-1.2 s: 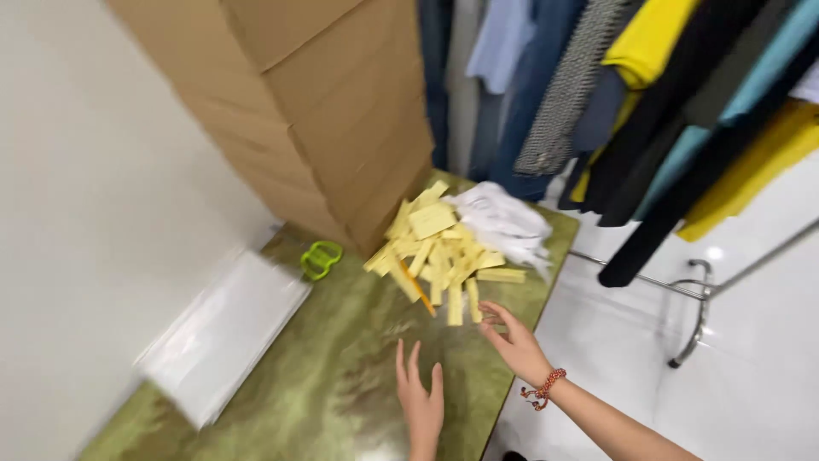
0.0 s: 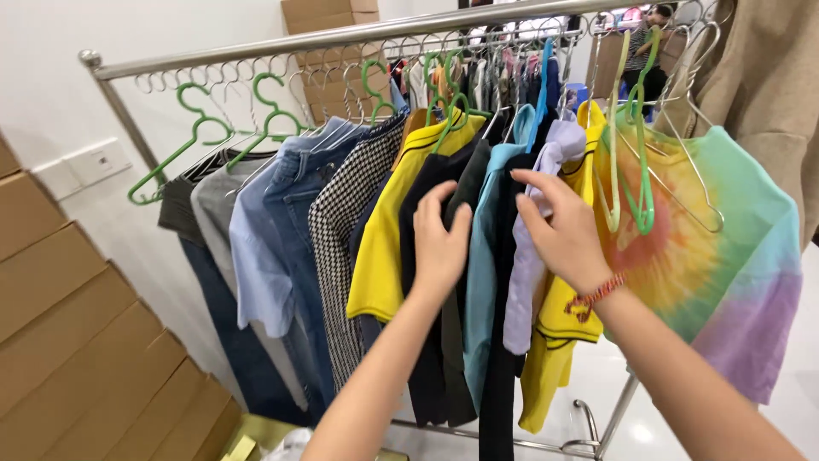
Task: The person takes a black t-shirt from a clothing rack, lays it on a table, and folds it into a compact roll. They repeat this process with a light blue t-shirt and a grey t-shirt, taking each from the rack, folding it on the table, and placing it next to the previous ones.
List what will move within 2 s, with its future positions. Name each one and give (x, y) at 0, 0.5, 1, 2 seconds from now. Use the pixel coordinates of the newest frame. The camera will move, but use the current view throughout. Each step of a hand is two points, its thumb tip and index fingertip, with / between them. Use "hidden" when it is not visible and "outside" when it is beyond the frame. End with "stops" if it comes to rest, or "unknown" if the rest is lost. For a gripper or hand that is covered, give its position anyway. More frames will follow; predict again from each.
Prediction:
dark grey-black t-shirt: (458, 269) (473, 266) (484, 280) (471, 303)
silver-white wire hanger: (493, 120) (495, 105) (493, 116) (470, 142)
left hand: (465, 208)/(454, 185) (501, 168)/(490, 146) (486, 180)/(470, 190) (453, 219)/(450, 218)
right hand: (520, 198)/(511, 174) (486, 127)/(490, 131) (486, 131)/(489, 142) (463, 163)/(459, 194)

